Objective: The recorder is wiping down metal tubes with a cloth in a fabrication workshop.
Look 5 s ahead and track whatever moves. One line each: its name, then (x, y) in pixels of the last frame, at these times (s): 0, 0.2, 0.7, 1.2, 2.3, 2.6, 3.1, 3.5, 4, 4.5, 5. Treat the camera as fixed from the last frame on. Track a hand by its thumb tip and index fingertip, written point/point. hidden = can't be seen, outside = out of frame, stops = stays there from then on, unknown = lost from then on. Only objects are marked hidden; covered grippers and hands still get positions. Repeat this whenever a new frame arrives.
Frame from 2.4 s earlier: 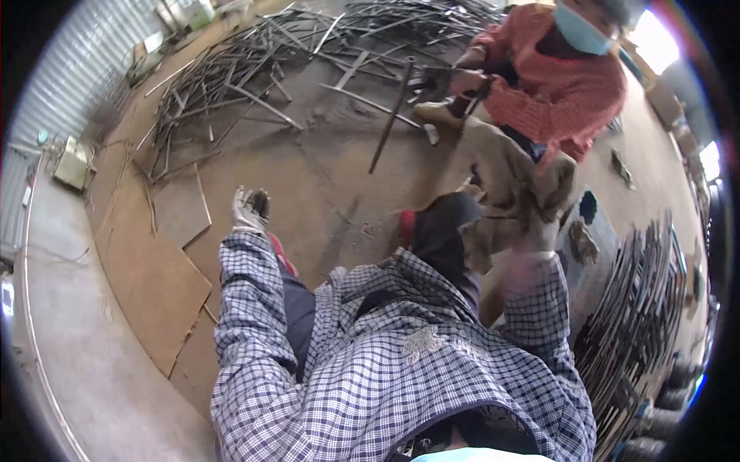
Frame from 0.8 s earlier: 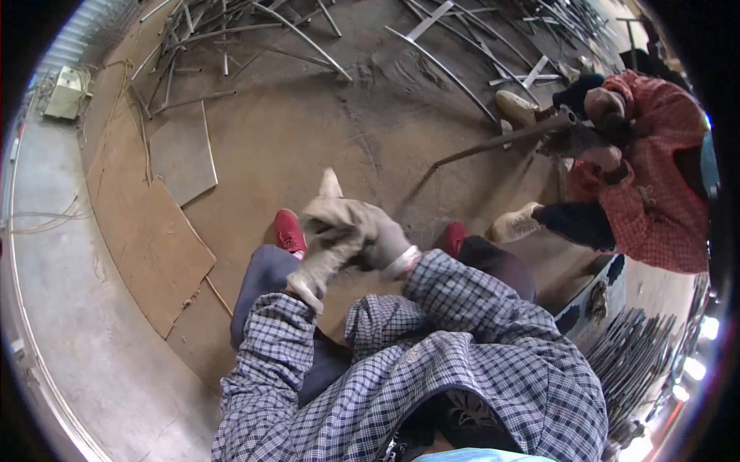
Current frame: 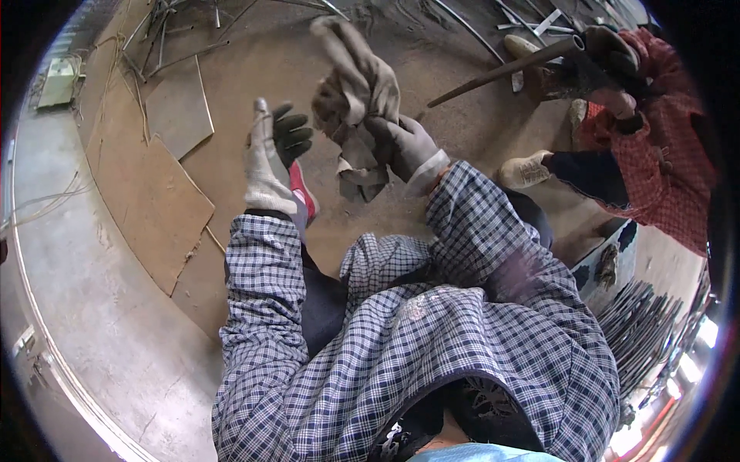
beige-grey wiping cloth: (356, 102) (354, 113) (309, 100) (298, 131) (360, 115) (354, 128) (275, 101) (338, 127) (388, 95) (363, 148) (310, 141)
left hand: (257, 109)/(289, 109) (274, 114)/(308, 114) (247, 113)/(269, 101) (255, 106)/(305, 80) (320, 122)/(335, 119) (293, 121)/(308, 111) (254, 149)/(261, 115) (304, 159)/(302, 137) (322, 150)/(291, 100) (318, 142)/(328, 128) (237, 124)/(264, 100)
right hand: (375, 122)/(362, 119) (375, 123)/(356, 125) (385, 118)/(360, 122) (378, 125)/(367, 105) (442, 82)/(411, 80) (406, 95)/(390, 90) (387, 143)/(368, 131) (395, 118)/(382, 111) (411, 127)/(407, 108) (395, 119)/(388, 104) (374, 141)/(381, 107)

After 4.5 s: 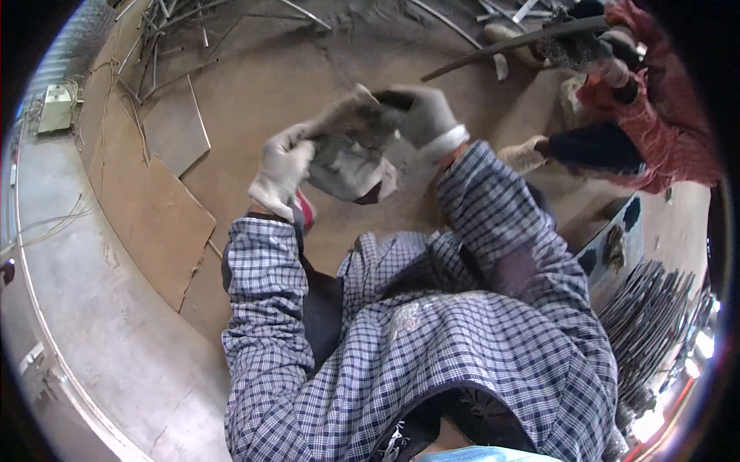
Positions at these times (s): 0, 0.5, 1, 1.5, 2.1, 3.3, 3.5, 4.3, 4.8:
beige-grey wiping cloth: (349, 144) (298, 142) (331, 133) (366, 95) (308, 135) (342, 117) (329, 133) (331, 140) (335, 133)
left hand: (306, 143)/(315, 129) (226, 130)/(250, 107) (252, 123)/(273, 116) (266, 127)/(300, 107) (201, 132)/(225, 110) (310, 155)/(302, 142) (314, 150)/(314, 143) (323, 158)/(326, 145) (329, 166)/(328, 161)
right hand: (376, 111)/(368, 98) (360, 137)/(366, 105) (411, 72)/(397, 69) (447, 51)/(411, 44) (407, 91)/(410, 81) (356, 120)/(357, 119) (342, 133)/(340, 128) (350, 143)/(339, 134) (348, 151)/(342, 139)

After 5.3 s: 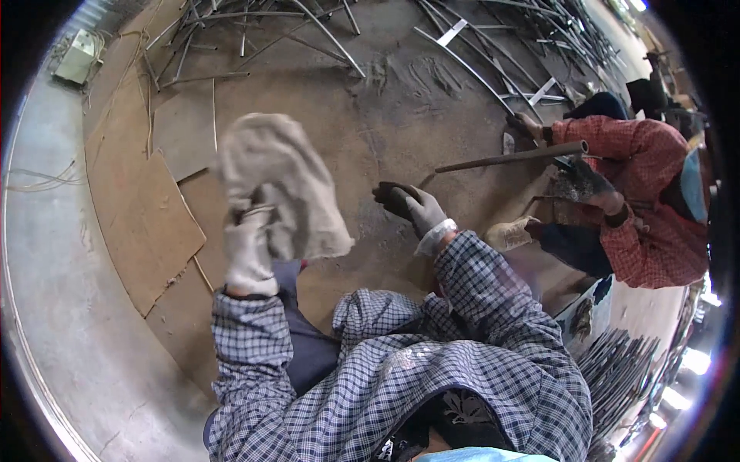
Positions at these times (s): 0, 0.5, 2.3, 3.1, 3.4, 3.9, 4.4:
beige-grey wiping cloth: (283, 185) (249, 219) hidden (236, 282) (231, 287) (180, 267) (284, 246)
H-shaped metal tube frame: (324, 30) (324, 30) (340, 60) (321, 3) (293, 62) (353, 167) (355, 331)
left hand: (262, 198)/(270, 197) (225, 177)/(221, 176) unknown
right hand: (397, 193)/(386, 185) (376, 213)/(376, 203) (375, 87)/(380, 79) (349, 131)/(348, 118) (347, 190)/(360, 184) (402, 228)/(405, 244) (399, 355)/(391, 349)

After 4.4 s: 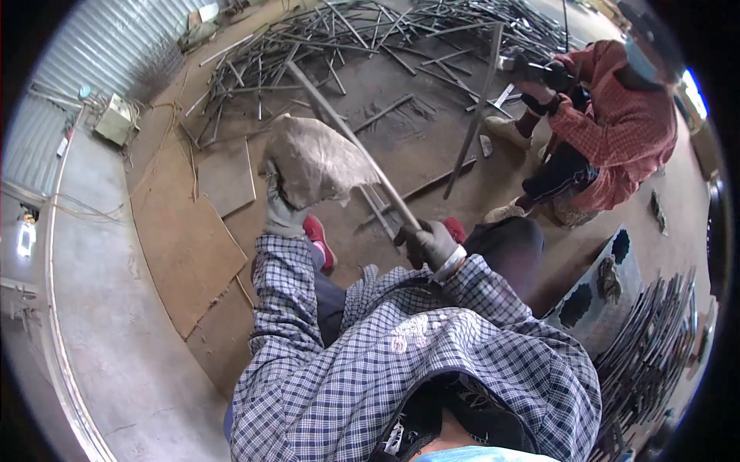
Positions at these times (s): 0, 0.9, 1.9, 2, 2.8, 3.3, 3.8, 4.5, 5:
beige-grey wiping cloth: (314, 159) (327, 116) (373, 88) (361, 85) (298, 129) (319, 130) (358, 114) (358, 118) (325, 125)
H-shaped metal tube frame: (361, 185) (398, 156) (364, 158) (376, 161) (334, 201) (341, 199) (361, 185) (364, 191) (362, 195)
left hand: (268, 165)/(291, 149) (316, 126)/(300, 98) (383, 135)/(366, 113) (371, 129)/(359, 101) (267, 84)/(263, 77) (302, 100)/(303, 97) (352, 86)/(348, 83) (350, 93)/(346, 87) (322, 105)/(314, 101)
right hand: (404, 230)/(402, 242) (455, 142)/(451, 137) (395, 105)/(405, 108) (397, 101)/(392, 102) (486, 126)/(482, 120) (490, 144)/(482, 142) (497, 182)/(498, 181) (491, 180)/(493, 178) (497, 153)/(495, 158)

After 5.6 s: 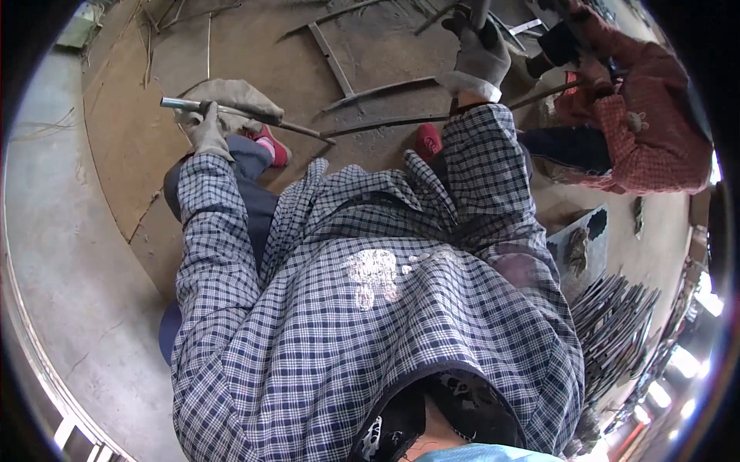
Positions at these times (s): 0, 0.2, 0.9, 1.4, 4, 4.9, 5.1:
beige-grey wiping cloth: (231, 102) (224, 109) (226, 111) (238, 104) outside outside outside
H-shaped metal tube frame: (387, 122) (375, 122) (370, 116) (382, 109) (313, 103) (333, 89) (328, 84)
left hand: (216, 100)/(209, 104) (199, 111)/(195, 114) (205, 117)/(199, 125) (203, 111)/(206, 117) (248, 11)/(238, 19) outside outside
right hand: (468, 26)/(473, 16) (445, 16)/(448, 1) (438, 22)/(444, 8) (434, 34)/(443, 17) (440, 100)/(436, 103) (458, 124)/(460, 127) (461, 117)/(457, 116)

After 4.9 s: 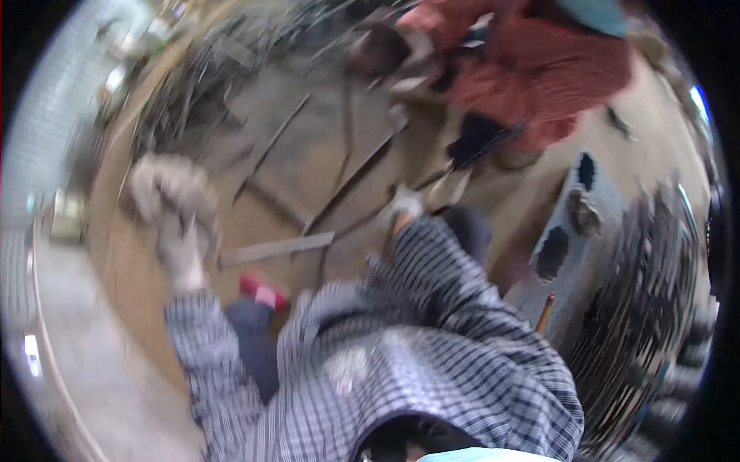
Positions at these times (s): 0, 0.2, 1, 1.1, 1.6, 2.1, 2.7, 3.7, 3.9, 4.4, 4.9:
beige-grey wiping cloth: (173, 196) (187, 182) (197, 221) (209, 217) (199, 260) (217, 280) (220, 277) (220, 278) (222, 267) (218, 278) (225, 272)
H-shaped metal tube frame: (277, 247) (272, 246) (274, 258) (279, 257) (307, 259) (311, 257) (313, 250) (312, 253) (323, 242) (325, 248) (330, 249)
left hand: (204, 203)/(193, 201) (198, 201)/(190, 211) (196, 215)/(192, 220) (196, 211)/(194, 216) (195, 267)/(191, 265) (203, 284)/(203, 289) (206, 283)/(209, 287) (206, 286)/(205, 292) (209, 278)/(207, 279) (207, 286)/(203, 286) (212, 280)/(210, 282)
right hand: (405, 202)/(409, 203) (401, 196)/(400, 196) (405, 184)/(413, 188) (412, 184)/(414, 187) (378, 152)/(380, 144) (315, 159)/(312, 150) (312, 157)/(310, 146) (327, 159)/(327, 146) (339, 151)/(344, 139) (331, 175)/(331, 158) (344, 156)/(345, 144)

